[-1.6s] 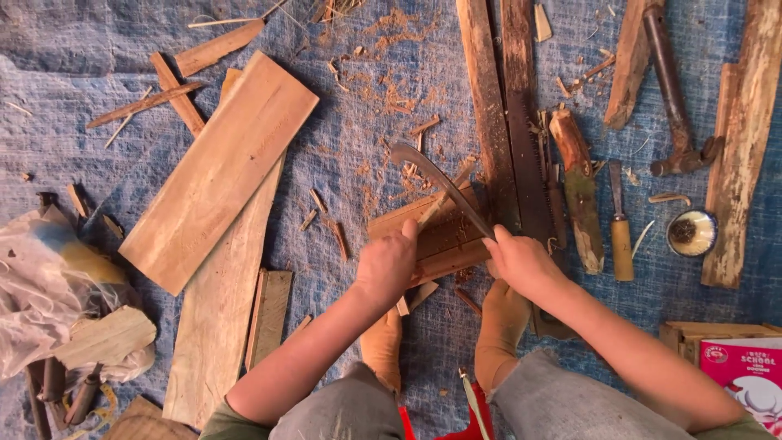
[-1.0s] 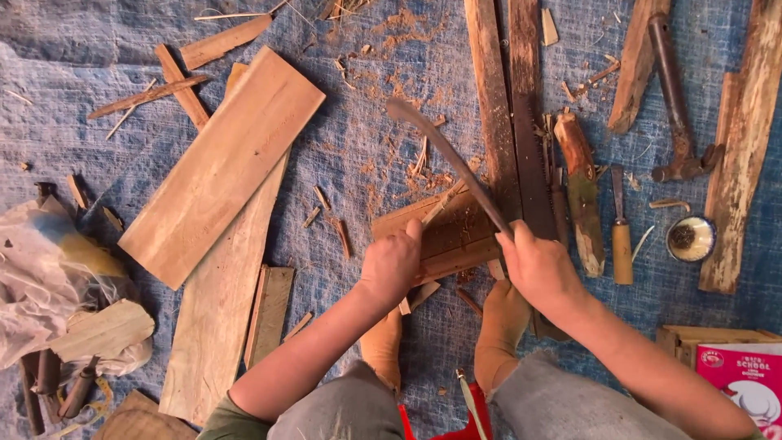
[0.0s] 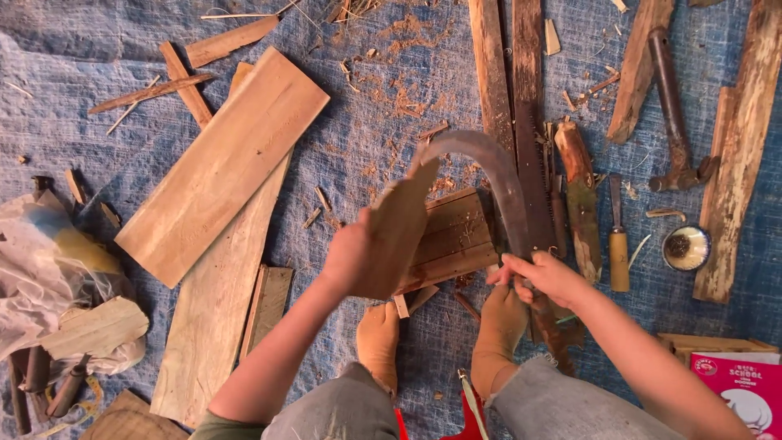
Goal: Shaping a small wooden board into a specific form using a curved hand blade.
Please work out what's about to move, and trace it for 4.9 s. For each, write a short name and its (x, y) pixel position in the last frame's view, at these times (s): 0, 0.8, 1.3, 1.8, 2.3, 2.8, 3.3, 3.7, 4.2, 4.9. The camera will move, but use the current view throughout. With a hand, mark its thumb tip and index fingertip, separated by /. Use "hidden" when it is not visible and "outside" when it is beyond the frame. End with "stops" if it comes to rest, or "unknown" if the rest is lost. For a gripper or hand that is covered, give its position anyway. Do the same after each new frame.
curved billhook blade with wooden handle: (518, 232) (525, 196) (481, 210) (492, 201) (479, 201) (470, 214) (487, 222) (488, 216) (486, 211) (470, 215)
small paddle-shaped wooden board: (393, 232) (406, 181) (420, 201) (415, 197) (412, 197) (413, 199) (411, 231) (417, 210) (414, 202) (409, 195)
small dark wooden stool used as work block: (440, 240) (428, 222) (415, 218) stops
left hand: (372, 238)/(365, 219) (382, 203)/(384, 199) (391, 229)/(400, 220) (387, 224)/(395, 216) (386, 224)/(394, 212) (388, 223)/(394, 217) (409, 251)/(421, 229) (398, 239)/(400, 220) (393, 236)/(395, 222) (384, 223)/(391, 216)
right hand: (507, 255)/(505, 286) (511, 213)/(518, 194) (495, 235)/(504, 240) (490, 223)/(501, 224) (480, 227)/(494, 225) (475, 229)/(486, 230) (497, 247)/(509, 248) (494, 239)/(504, 241) (490, 234)/(502, 237) (479, 233)/(493, 238)

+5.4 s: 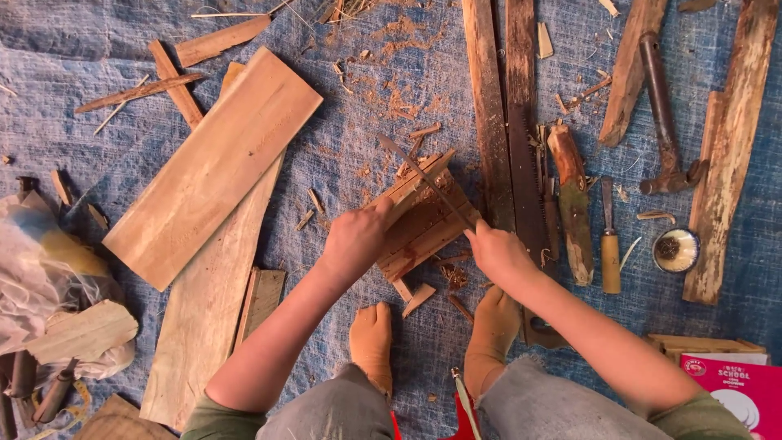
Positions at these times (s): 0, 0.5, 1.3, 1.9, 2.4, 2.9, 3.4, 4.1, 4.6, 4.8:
curved billhook blade with wooden handle: (461, 215) (460, 220) (473, 217) (473, 220) (469, 226) (512, 220) (521, 223) (504, 223) (484, 230) (485, 215)
small paddle-shaped wooden board: (401, 196) (396, 198) (399, 213) (400, 210) (402, 207) (408, 251) (413, 247) (396, 245) (383, 218) (380, 217)
left hand: (375, 222)/(379, 217) (373, 222)/(376, 218) (368, 229)/(373, 225) (371, 230)/(377, 226) (375, 225)/(380, 226) (410, 295)/(446, 257) (403, 268)/(389, 205) (379, 238)/(354, 232) (392, 289)/(375, 217) (352, 279)/(374, 230)
right hand: (469, 236)/(481, 226) (468, 237)/(477, 230) (484, 242)/(492, 238) (492, 241)/(500, 236) (479, 240)/(492, 237) (495, 231)/(489, 245) (509, 231)/(505, 240) (499, 237)/(503, 245) (485, 247)/(492, 257) (482, 254)/(487, 249)

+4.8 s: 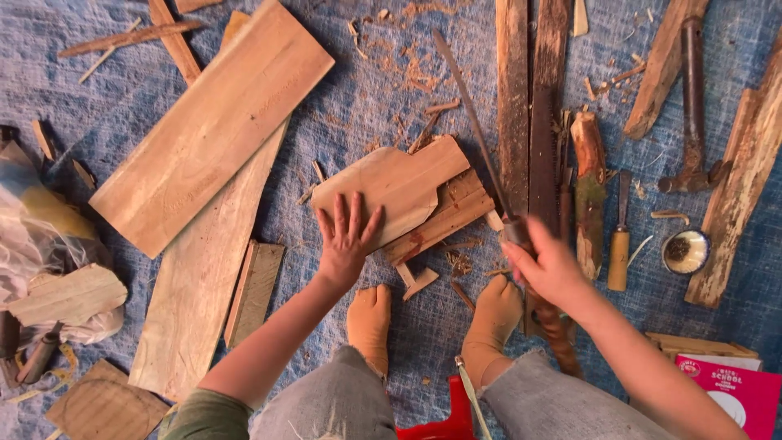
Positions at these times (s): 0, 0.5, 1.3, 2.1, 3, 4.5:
curved billhook blade with wooden handle: (503, 202) (489, 226) (476, 239) (474, 243) (512, 218) (504, 264)
small paddle-shaped wooden board: (386, 193) (379, 196) (386, 209) (388, 212) (384, 230) (404, 196)
left hand: (353, 255)/(380, 207) (338, 239)/(351, 223) (335, 248)/(343, 237) (338, 248)/(346, 237) (353, 268)/(367, 263) (402, 198)/(392, 180)
right hand: (497, 242)/(502, 238) (499, 257)/(508, 283) (493, 265)/(504, 287) (487, 271)/(499, 263) (508, 250)/(524, 250) (433, 180)/(425, 176)

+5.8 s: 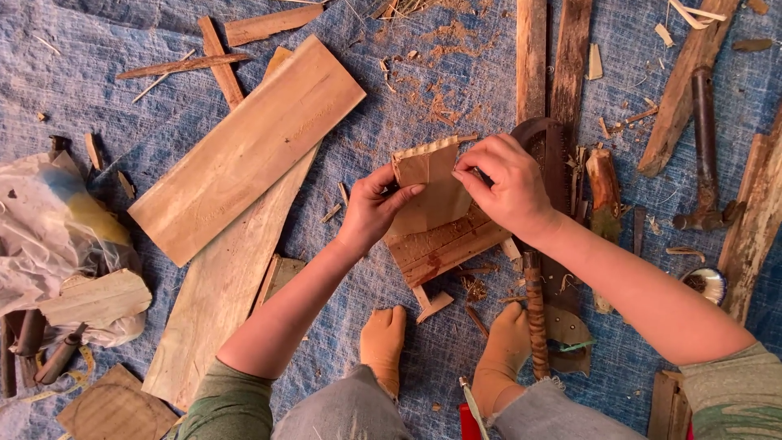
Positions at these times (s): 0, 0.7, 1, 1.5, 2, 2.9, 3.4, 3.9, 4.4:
small paddle-shaped wooden board: (428, 193) (429, 198) (428, 199) (407, 188) (429, 200) (426, 202) (429, 203) (432, 217) (429, 211)
left hand: (424, 190)/(419, 180) (423, 193)/(421, 182) (422, 196)/(420, 187) (392, 176)/(391, 172) (425, 198)/(417, 198) (420, 196)/(412, 198) (420, 196)/(414, 195) (420, 211)/(421, 202) (418, 204)/(419, 194)
right hand: (458, 170)/(460, 172) (450, 174)/(460, 173) (450, 181)/(463, 179) (451, 196)/(466, 187) (446, 188)/(461, 177) (455, 183)/(459, 182) (460, 184)/(464, 182) (477, 175)/(472, 186) (461, 202)/(457, 199)

